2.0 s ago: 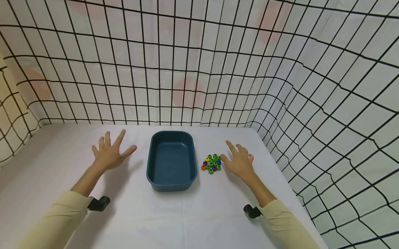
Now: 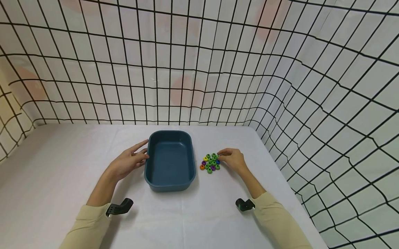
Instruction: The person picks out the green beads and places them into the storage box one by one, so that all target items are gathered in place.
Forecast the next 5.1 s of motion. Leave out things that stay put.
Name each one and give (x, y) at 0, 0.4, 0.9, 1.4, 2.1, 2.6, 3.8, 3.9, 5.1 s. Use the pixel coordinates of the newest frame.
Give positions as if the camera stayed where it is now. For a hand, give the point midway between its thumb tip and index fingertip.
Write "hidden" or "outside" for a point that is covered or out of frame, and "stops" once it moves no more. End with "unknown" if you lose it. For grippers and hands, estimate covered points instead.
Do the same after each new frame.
green bead: (218, 157) (219, 157) (218, 157) (217, 152) (201, 145) (188, 144) stops
right hand: (221, 155) (220, 155) (221, 155) (220, 150) (204, 143) (192, 144) (189, 146) stops

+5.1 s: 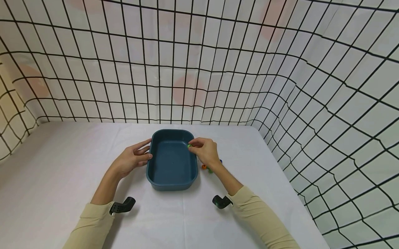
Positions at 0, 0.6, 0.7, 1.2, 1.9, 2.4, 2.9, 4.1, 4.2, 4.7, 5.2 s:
green bead: (189, 146) (184, 157) stops
green bead: (219, 167) (219, 167) (219, 167) (219, 167) (219, 167) (219, 167) (219, 167) (219, 165) (219, 165) (218, 157) (210, 149)
right hand: (192, 146) (192, 146) (192, 146) (196, 144) (210, 148) (218, 156) (222, 161) (222, 167) (222, 166) (220, 159) (212, 151)

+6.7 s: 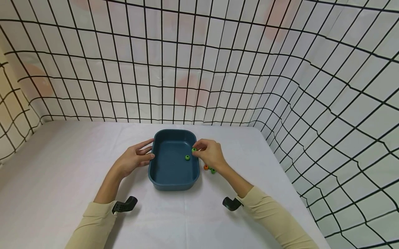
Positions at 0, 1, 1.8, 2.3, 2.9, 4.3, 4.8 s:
green bead: (194, 149) (193, 151) (159, 162) stops
right hand: (196, 151) (195, 152) (196, 152) (199, 150) (210, 154) (216, 171) (216, 171)

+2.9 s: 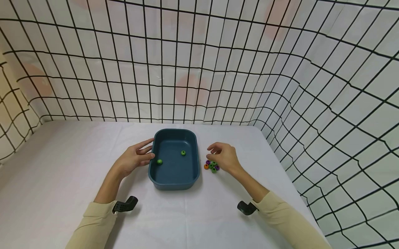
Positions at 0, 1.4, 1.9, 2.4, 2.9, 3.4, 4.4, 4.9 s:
green bead: (213, 170) (214, 169) (214, 169) (214, 166) (211, 157) (208, 150) (194, 148) (194, 149)
right hand: (210, 153) (216, 170) (216, 171) (216, 168) (214, 159) (210, 150) (197, 148) (196, 150)

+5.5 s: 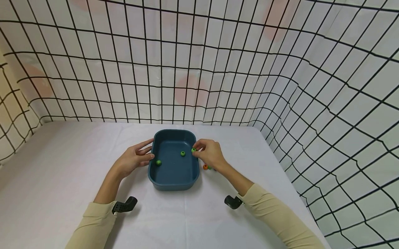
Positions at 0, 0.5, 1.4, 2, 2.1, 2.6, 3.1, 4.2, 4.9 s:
green bead: (210, 168) (210, 168) (210, 168) (210, 168) (210, 168) (210, 168) (210, 168) (210, 165) (208, 156)
right hand: (196, 151) (196, 151) (199, 149) (209, 152) (210, 154) (213, 161) (213, 165) (213, 167) (211, 157)

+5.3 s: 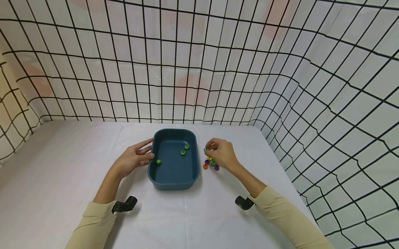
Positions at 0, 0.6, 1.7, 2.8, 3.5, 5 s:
green bead: (206, 149) (200, 146) (194, 150) (194, 149) (194, 150) (179, 154)
right hand: (209, 150) (202, 146) (196, 150) stops

